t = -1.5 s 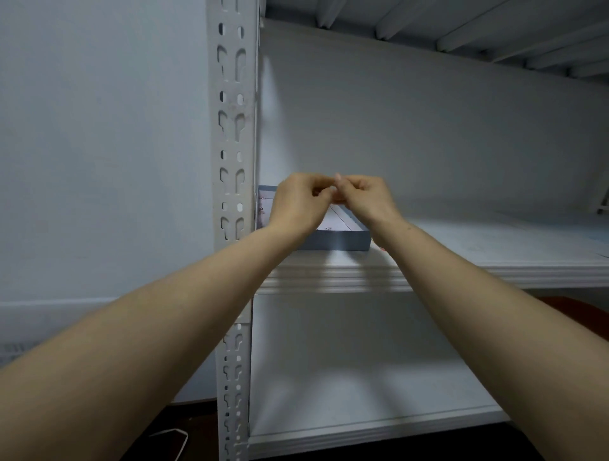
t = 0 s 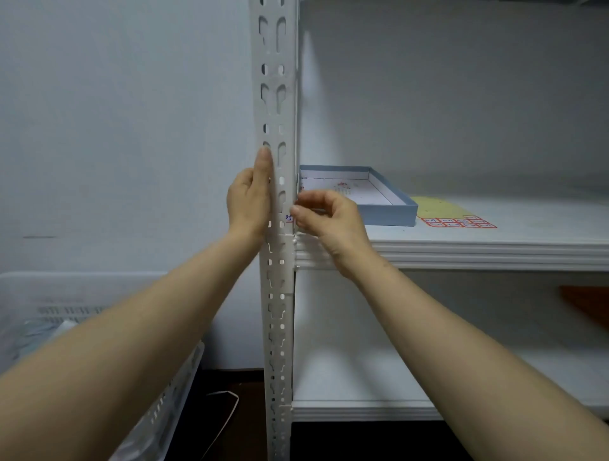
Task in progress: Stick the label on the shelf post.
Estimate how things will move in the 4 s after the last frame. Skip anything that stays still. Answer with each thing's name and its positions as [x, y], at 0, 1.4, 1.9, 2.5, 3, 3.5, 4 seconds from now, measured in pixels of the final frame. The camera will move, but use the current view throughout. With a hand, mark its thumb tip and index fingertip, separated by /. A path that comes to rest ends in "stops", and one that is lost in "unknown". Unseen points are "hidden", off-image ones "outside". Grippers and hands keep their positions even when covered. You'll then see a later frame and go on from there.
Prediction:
right hand: [290, 210]/[296, 198] [298, 218]/[298, 208] [299, 220]/[298, 213] [299, 214]/[299, 214] [296, 213]/[296, 214] [297, 213]/[299, 211] [297, 214]/[296, 208]

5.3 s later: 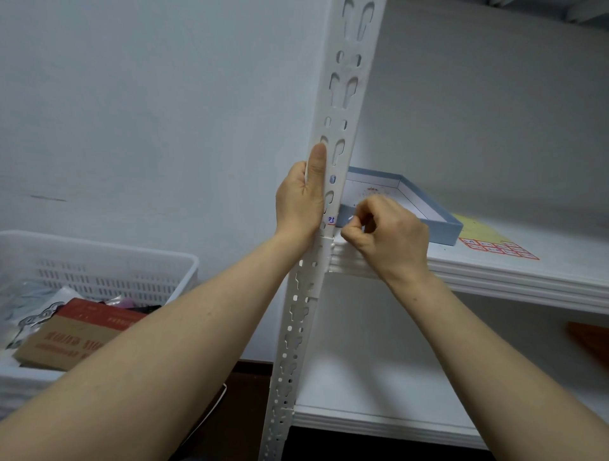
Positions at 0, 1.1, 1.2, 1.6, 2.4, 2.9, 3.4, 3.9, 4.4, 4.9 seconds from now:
small white label scrap: [350, 219] [432, 186] [432, 185] [423, 181] [408, 237] [415, 242] [422, 226] [426, 204] [425, 204] [429, 201]
left hand: [321, 139]/[321, 187] [430, 183]/[426, 178] [428, 180]/[428, 184] [414, 173]/[428, 183] [404, 176]/[400, 197] [412, 168]/[414, 183] [400, 196]/[411, 196] [401, 189]/[418, 192] [398, 188]/[411, 187] [400, 185]/[413, 184]
right hand: [356, 221]/[361, 222] [444, 199]/[433, 195] [442, 196]/[432, 192] [425, 182]/[433, 175] [419, 239]/[412, 243] [440, 209]/[448, 216] [424, 227]/[423, 230] [433, 205]/[444, 216] [425, 205]/[436, 206] [438, 201]/[447, 209]

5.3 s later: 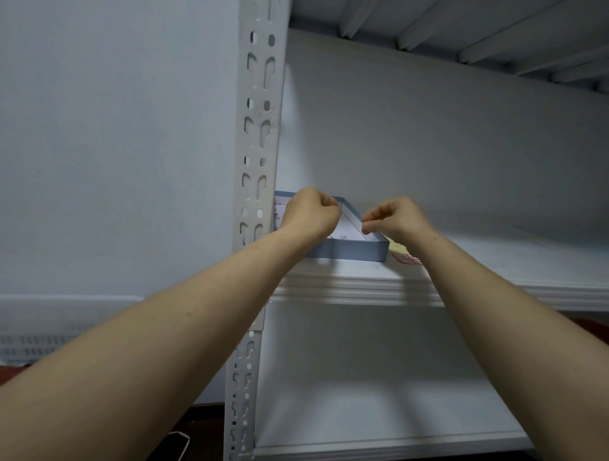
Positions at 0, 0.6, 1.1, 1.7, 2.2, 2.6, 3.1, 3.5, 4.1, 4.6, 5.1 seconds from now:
left hand: [329, 208]/[339, 212] [284, 204]/[285, 147] [238, 172]/[264, 210] [232, 177]/[260, 200] [231, 179]/[260, 198] [231, 181]/[258, 201] [230, 179]/[256, 198] [232, 180]/[257, 201] [230, 180]/[257, 199] [230, 179]/[258, 201] [233, 178]/[254, 210]
right hand: [364, 230]/[363, 224] [330, 208]/[319, 199] [272, 253]/[274, 245] [267, 249]/[270, 247] [265, 249]/[269, 241] [265, 250]/[268, 251] [266, 249]/[268, 248] [266, 250]/[273, 247] [268, 252]/[270, 253] [269, 251]/[270, 253] [273, 254]/[274, 258]

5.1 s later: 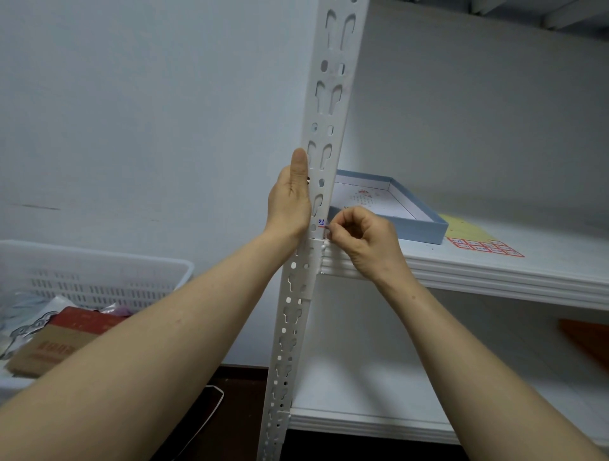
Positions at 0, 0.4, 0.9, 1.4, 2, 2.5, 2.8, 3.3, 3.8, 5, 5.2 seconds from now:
small white label scrap with red edge: [325, 226] [346, 211] [411, 178] [426, 174] [422, 176] [418, 176] [412, 180] [424, 170] [415, 186] [408, 209] [411, 207]
left hand: [297, 146]/[313, 181] [305, 154]/[310, 170] [400, 176]/[395, 173] [428, 173]/[418, 171] [421, 173]/[420, 186] [415, 177]/[418, 187] [406, 160]/[416, 187] [398, 162]/[416, 186] [393, 163]/[404, 183] [397, 176]/[408, 185] [397, 177]/[406, 186]
right hand: [329, 226]/[331, 230] [350, 214]/[350, 215] [430, 209]/[413, 186] [434, 213]/[417, 185] [432, 207]/[419, 183] [426, 193]/[418, 175] [409, 181]/[416, 177] [423, 166]/[424, 186] [415, 184]/[414, 194] [400, 213]/[411, 210] [410, 214]/[410, 209]

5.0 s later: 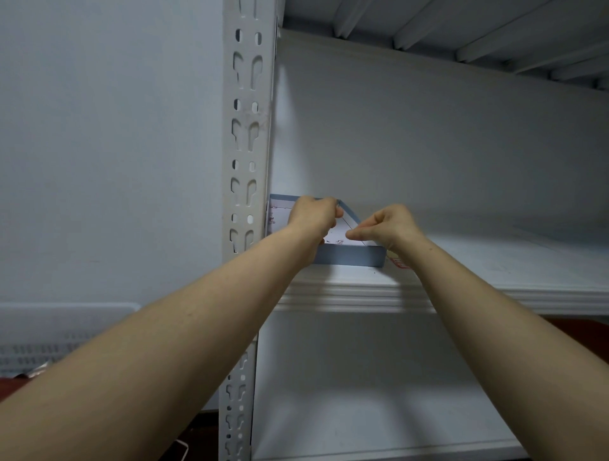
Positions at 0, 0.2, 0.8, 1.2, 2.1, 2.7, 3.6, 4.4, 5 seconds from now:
left hand: [331, 204]/[343, 212] [331, 205]/[341, 213] [337, 213]/[333, 213] [334, 212]/[331, 210] [225, 184]/[248, 203] [222, 197]/[255, 211] [221, 197]/[251, 208] stops
right hand: [341, 239]/[350, 235] [351, 239]/[349, 234] [347, 237]/[357, 233] [352, 207]/[356, 232] [270, 259]/[269, 249] [257, 251]/[248, 255] [255, 260]/[243, 250] [255, 256]/[242, 254] [253, 257]/[241, 262]

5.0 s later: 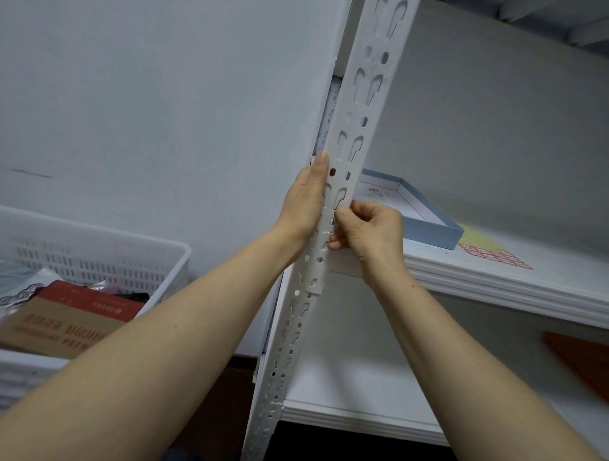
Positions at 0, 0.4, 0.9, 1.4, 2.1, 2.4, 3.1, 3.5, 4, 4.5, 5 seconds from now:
right hand: [339, 215]/[332, 217] [340, 221]/[327, 213] [339, 223]/[327, 214] [336, 224]/[327, 214] [339, 227]/[328, 216] [341, 224]/[333, 220] [341, 223]/[343, 230] [342, 220]/[340, 219] [337, 223]/[342, 227] [343, 223]/[350, 221] [332, 224]/[341, 222]

